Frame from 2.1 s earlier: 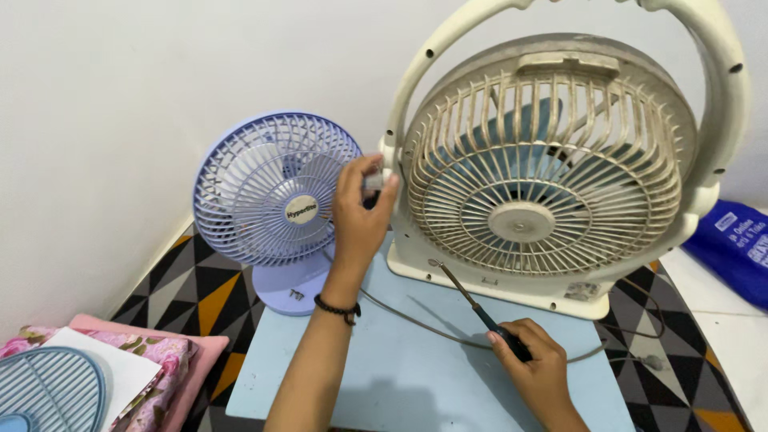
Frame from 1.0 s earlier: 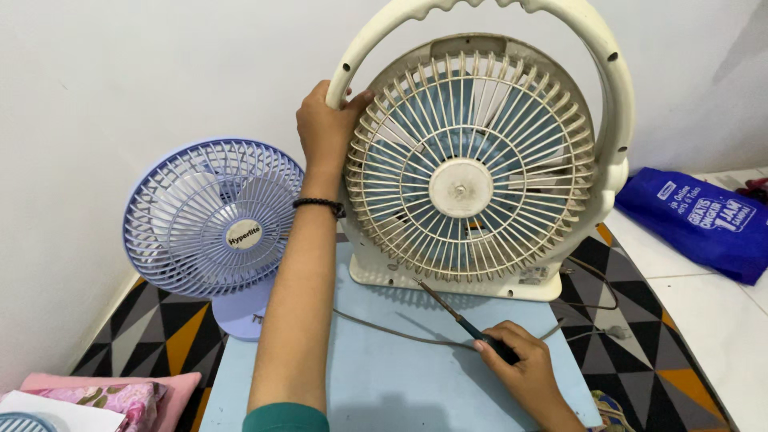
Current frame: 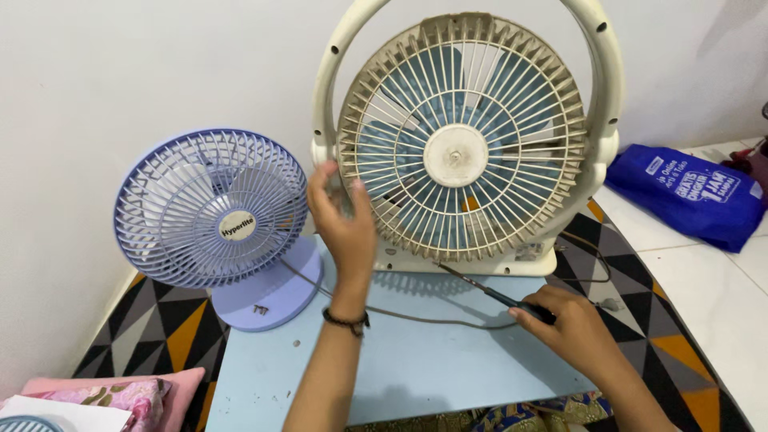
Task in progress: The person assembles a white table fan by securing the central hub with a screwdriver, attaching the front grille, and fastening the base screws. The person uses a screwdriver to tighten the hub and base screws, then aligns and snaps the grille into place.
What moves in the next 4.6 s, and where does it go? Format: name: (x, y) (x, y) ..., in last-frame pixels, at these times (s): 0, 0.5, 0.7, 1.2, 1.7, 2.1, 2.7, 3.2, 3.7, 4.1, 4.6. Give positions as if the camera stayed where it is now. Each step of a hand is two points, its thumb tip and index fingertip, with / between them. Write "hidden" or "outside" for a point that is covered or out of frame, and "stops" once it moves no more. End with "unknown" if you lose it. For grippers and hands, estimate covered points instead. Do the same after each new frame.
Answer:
dark green screwdriver: (504, 299) (523, 299) (519, 304) (500, 311) (500, 312) (494, 312) (482, 300) (481, 308) stops
left hand: (359, 186)/(332, 166) (425, 269)/(416, 259) (442, 269)/(449, 273) (445, 263)/(453, 266) (432, 270)/(439, 269) (382, 271)/(385, 263) (407, 273)/(404, 269) (406, 271)/(396, 269) (409, 275)/(409, 269) stops
right hand: (510, 314)/(525, 310) (526, 315)/(538, 316) (521, 318)/(534, 317) (505, 324)/(511, 324) (503, 325)/(509, 324) (500, 324)/(502, 316) (486, 313)/(489, 302) (485, 319)/(487, 310) (483, 317)/(485, 309) (485, 317)/(486, 310) (478, 317)/(481, 306)

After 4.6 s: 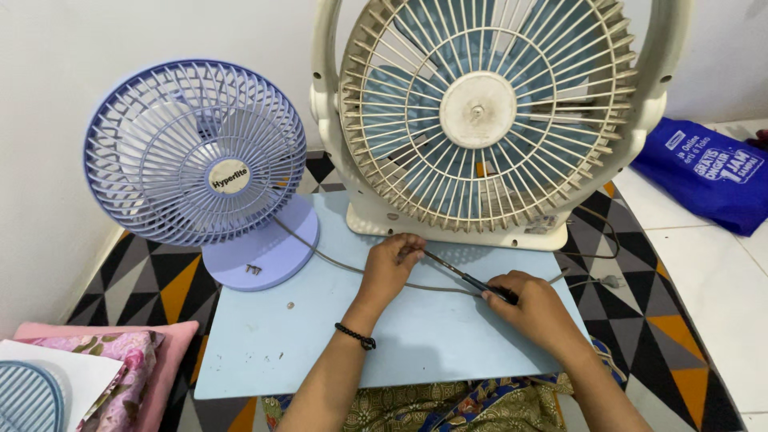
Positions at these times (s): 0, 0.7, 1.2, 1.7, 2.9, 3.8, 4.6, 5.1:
dark green screwdriver: (486, 287) (482, 288) (481, 288) (480, 286) (481, 296) (512, 325) stops
small metal screw: (421, 250) (418, 252) (417, 251) (412, 247) (414, 244) (465, 243) (458, 237) hidden
left hand: (420, 255)/(422, 244) (416, 254)/(419, 243) (415, 254)/(419, 244) (413, 254)/(415, 239) (415, 249)/(417, 239) (457, 245)/(460, 240) (445, 233)/(455, 237) (445, 229)/(457, 236)
right hand: (487, 299)/(490, 288) (484, 299)/(485, 289) (483, 299)/(485, 291) (482, 298)/(484, 289) (478, 299)/(476, 297) (497, 311)/(495, 314) (491, 303)/(489, 312) (489, 297)/(481, 305)

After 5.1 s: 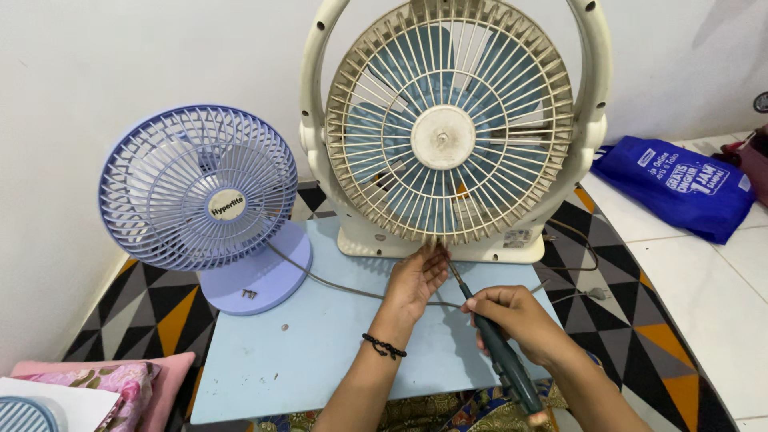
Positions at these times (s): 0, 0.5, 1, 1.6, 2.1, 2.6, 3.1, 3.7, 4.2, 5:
dark green screwdriver: (490, 332) (483, 332) (481, 332) (472, 334) (471, 333) (471, 334) (471, 336) (472, 336) (475, 341) (473, 343)
left hand: (428, 242)/(440, 248) (429, 241)/(441, 246) (430, 240)/(440, 247) (430, 247)/(445, 252) (439, 255)/(455, 262) (428, 242)/(443, 249) stops
right hand: (471, 304)/(464, 313) (467, 295)/(457, 309) (469, 293)/(455, 307) (469, 293)/(446, 299) (472, 296)/(447, 294) (469, 299)/(445, 300) (470, 298)/(445, 300) (470, 299)/(447, 301) (471, 303)/(447, 308) (470, 304)/(445, 308)

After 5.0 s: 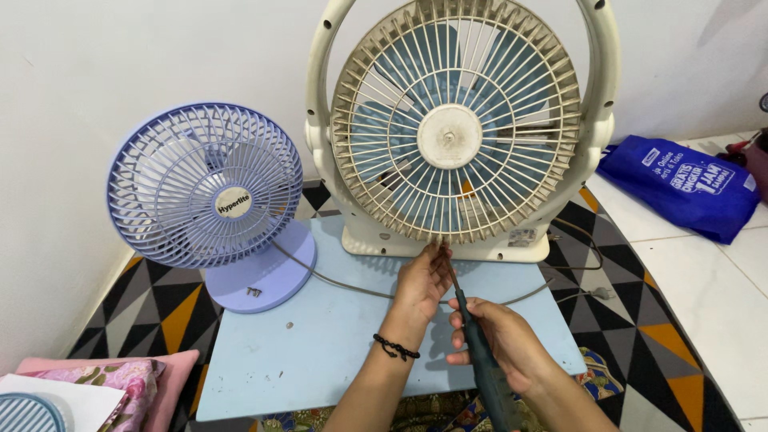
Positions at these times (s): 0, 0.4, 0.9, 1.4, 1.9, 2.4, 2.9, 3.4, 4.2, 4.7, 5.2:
right hand: (473, 303)/(448, 308) (472, 298)/(450, 301) (472, 298)/(449, 302) (472, 293)/(450, 297) (470, 288)/(452, 289) (464, 292)/(457, 305) (468, 286)/(455, 300) (469, 285)/(451, 295) (468, 287)/(456, 300) (458, 289)/(454, 301) (463, 284)/(451, 298)

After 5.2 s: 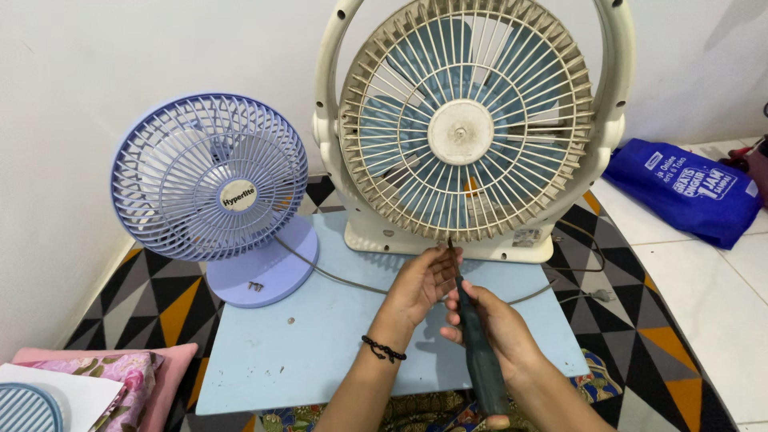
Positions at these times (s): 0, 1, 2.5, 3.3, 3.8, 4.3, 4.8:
dark green screwdriver: (472, 329) (461, 327) (444, 312) (407, 312) (399, 298) (415, 279) (436, 301)
left hand: (441, 248)/(456, 253) (424, 260)/(434, 260) (450, 374)/(460, 330) (438, 319)/(403, 283) (436, 284)/(409, 264) (440, 270)/(426, 240) (450, 277)/(440, 254)
right hand: (466, 284)/(454, 297) (457, 277)/(448, 292) (467, 271)/(473, 252) (440, 259)/(440, 245) (438, 253)/(442, 245) (441, 249)/(443, 235) (447, 250)/(452, 240)

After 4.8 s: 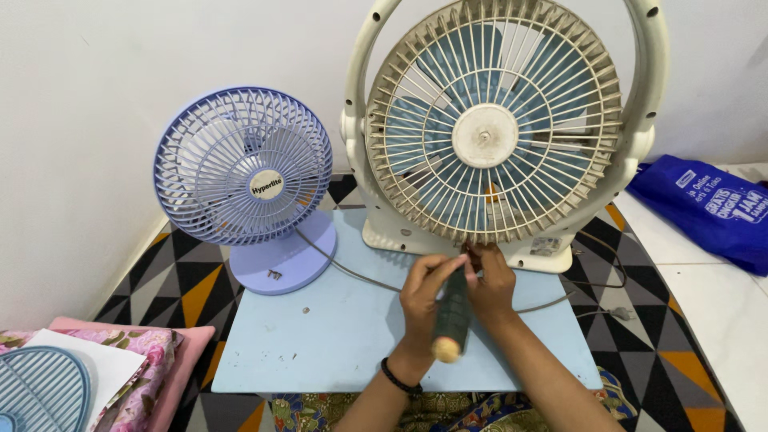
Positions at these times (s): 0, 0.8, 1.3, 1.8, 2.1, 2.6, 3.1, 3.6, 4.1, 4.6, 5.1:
dark green screwdriver: (454, 302) (468, 288) (481, 282) (475, 276) (494, 277) (499, 283) (498, 276) (510, 285) (503, 299) (489, 314) (468, 307)
left hand: (469, 279)/(461, 256) (478, 278)/(468, 255) (465, 267)/(474, 249) (466, 265)/(470, 245) (474, 270)/(468, 248) (477, 265)/(477, 250) (477, 264)/(476, 245) (492, 269)/(484, 254) (482, 276)/(483, 261) (444, 283)/(459, 274) (462, 382)/(440, 319)
right hand: (466, 253)/(472, 244) (508, 274)/(514, 247) (506, 300)/(498, 248) (478, 301)/(482, 260) (469, 291)/(504, 260) (464, 303)/(501, 263) (481, 295)/(520, 262) (480, 299)/(537, 276) (505, 332)/(536, 300) (464, 343)/(520, 325) (438, 329)/(490, 314)

